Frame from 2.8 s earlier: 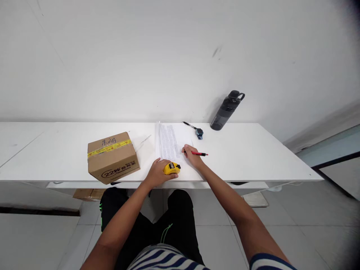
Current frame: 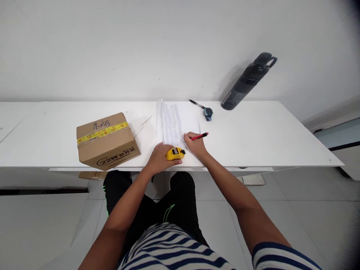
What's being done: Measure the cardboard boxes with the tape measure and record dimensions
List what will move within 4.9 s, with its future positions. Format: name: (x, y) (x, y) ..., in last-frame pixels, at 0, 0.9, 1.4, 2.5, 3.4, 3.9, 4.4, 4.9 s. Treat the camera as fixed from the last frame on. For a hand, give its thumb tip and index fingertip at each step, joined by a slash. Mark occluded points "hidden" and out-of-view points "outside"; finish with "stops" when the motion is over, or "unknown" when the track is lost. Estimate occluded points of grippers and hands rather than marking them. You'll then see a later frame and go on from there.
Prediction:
yellow tape measure: (175, 154) (133, 177) (46, 215) (134, 123) (145, 147) (115, 162) (127, 147) (84, 133)
small cardboard box with yellow tape: (107, 141) (107, 141) (107, 141) (107, 152) (88, 167) (102, 155) (89, 166) (84, 168)
red pen: (197, 137) (174, 143) stops
left hand: (182, 162)/(177, 150) (113, 228)/(127, 166) (14, 255)/(40, 178) (80, 146)/(77, 154) (60, 115)/(71, 125) (97, 125)/(98, 130) (122, 167)/(113, 132) (82, 181)/(65, 160)
right hand: (184, 135)/(191, 142) (155, 175)/(147, 146) (38, 254)/(54, 197) (137, 129)/(138, 118) (131, 169)/(143, 141) (100, 172)/(99, 149) (124, 158)/(135, 132) (71, 134)/(93, 127)

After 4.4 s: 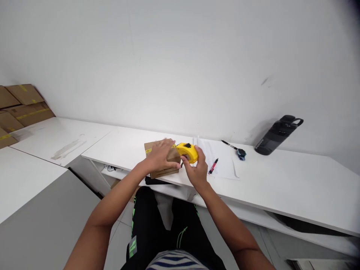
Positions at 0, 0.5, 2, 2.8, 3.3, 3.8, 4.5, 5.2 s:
yellow tape measure: (187, 152) (163, 141) (188, 148) (199, 186) (213, 187) (210, 173) stops
red pen: (213, 167) (213, 167) (213, 167) (213, 167) (214, 164) (238, 170) (235, 169) (236, 169)
left hand: (179, 166)/(176, 144) (148, 170)/(140, 155) (153, 152)/(151, 145) (196, 199)/(195, 174) (222, 196)/(214, 186) (216, 176)/(210, 172) stops
right hand: (184, 158)/(194, 145) (161, 139)/(166, 139) (186, 154)/(185, 148) (205, 205)/(203, 175) (225, 162)/(215, 158) (228, 160)/(225, 164) (220, 163)/(222, 171) (222, 163)/(225, 171)

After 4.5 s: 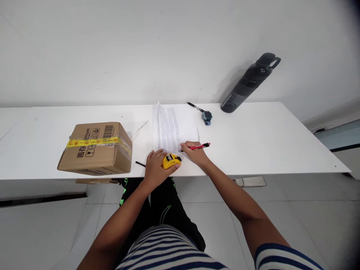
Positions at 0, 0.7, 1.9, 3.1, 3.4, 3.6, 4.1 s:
yellow tape measure: (172, 160) (172, 161) (171, 161) (81, 222) (36, 159) (50, 153) (60, 149)
small cardboard box with yellow tape: (97, 149) (97, 149) (97, 149) (97, 149) (113, 158) (122, 156) (122, 155)
red pen: (196, 147) (197, 147) (197, 147) (167, 162) (157, 167) stops
left hand: (178, 165)/(172, 158) (178, 165)/(170, 157) (178, 165)/(170, 158) outside/(61, 194) (53, 185)/(36, 172) (71, 173)/(52, 161) (70, 170)/(65, 155)
right hand: (180, 145)/(184, 153) (182, 144)/(186, 153) (183, 145)/(186, 153) (89, 252)/(103, 171) (35, 180)/(36, 147) (48, 166)/(49, 143) (58, 160)/(65, 139)

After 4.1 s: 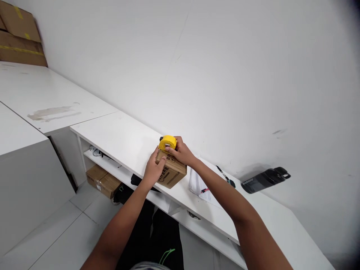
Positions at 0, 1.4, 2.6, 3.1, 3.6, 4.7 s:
yellow tape measure: (168, 143) (182, 152) (179, 147) (203, 176) (203, 172) (183, 147)
left hand: (163, 156)/(159, 146) (164, 155)/(163, 147) (170, 153)/(169, 151) (170, 154)/(167, 147) (170, 154)/(168, 149) (168, 155)/(166, 152)
right hand: (167, 148)/(170, 140) (180, 158)/(184, 149) (175, 149)/(181, 148) (200, 182)/(206, 176) (198, 176)/(204, 169) (183, 151)/(187, 148)

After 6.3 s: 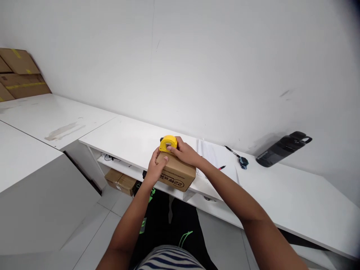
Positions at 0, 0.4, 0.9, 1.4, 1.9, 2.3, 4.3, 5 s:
yellow tape measure: (168, 144) (184, 154) (210, 165) (209, 155) (190, 185) (204, 188) (211, 172) (211, 170)
small cardboard box with yellow tape: (177, 170) (177, 169) (175, 165) (179, 156) (173, 147) stops
red pen: (221, 168) (221, 168) (221, 168) (221, 168) (221, 168) (221, 168) (233, 162) (230, 160)
stack of white paper sheets: (218, 159) (218, 159) (218, 159) (218, 159) (218, 159) (218, 159) (207, 191) (205, 191)
left hand: (166, 157)/(162, 148) (165, 158)/(163, 150) (163, 157)/(162, 149) (171, 144)/(170, 139) (162, 149)/(155, 144) (207, 194)/(206, 185) (215, 173)/(210, 174) (216, 174)/(211, 174)
right hand: (168, 147)/(170, 141) (184, 160)/(187, 152) (210, 171)/(210, 163) (206, 159)/(213, 153) (185, 189)/(194, 180) (205, 194)/(191, 199) (222, 153)/(219, 159) (219, 155)/(219, 161)

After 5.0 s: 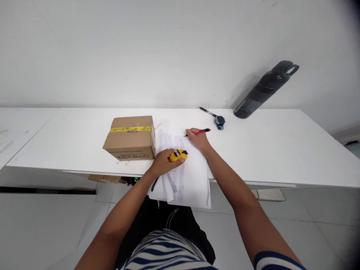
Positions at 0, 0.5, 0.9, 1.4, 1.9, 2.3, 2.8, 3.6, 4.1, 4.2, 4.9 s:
yellow tape measure: (178, 155) (177, 155) (177, 156) (176, 154) (176, 156) (174, 158) (141, 161) (158, 129) (154, 131) (154, 133) (153, 155)
small cardboard box with yellow tape: (131, 138) (131, 138) (131, 138) (131, 138) (131, 138) (131, 138) (131, 138) (136, 142) (136, 142) (136, 141) (136, 153)
red pen: (199, 132) (199, 132) (200, 132) (200, 132) (200, 134) (174, 138) (174, 138) (174, 138) (174, 138) (174, 138) hidden
left hand: (183, 160)/(179, 158) (183, 160)/(178, 159) (184, 160)/(178, 159) (182, 159)/(179, 152) (181, 161)/(176, 152) (178, 162)/(175, 153) (117, 166)/(133, 144) (107, 134)/(107, 142) (109, 135)/(114, 141) (109, 134)/(113, 141) (111, 171)/(103, 158)
right hand: (187, 130)/(189, 137) (188, 130)/(189, 137) (187, 130)/(189, 137) (189, 130)/(189, 136) (189, 131)/(188, 138) (186, 140)/(178, 132) (134, 176)/(140, 144) (154, 136)/(155, 124) (149, 140)/(150, 130) (150, 146)/(148, 131) (142, 158)/(148, 152)

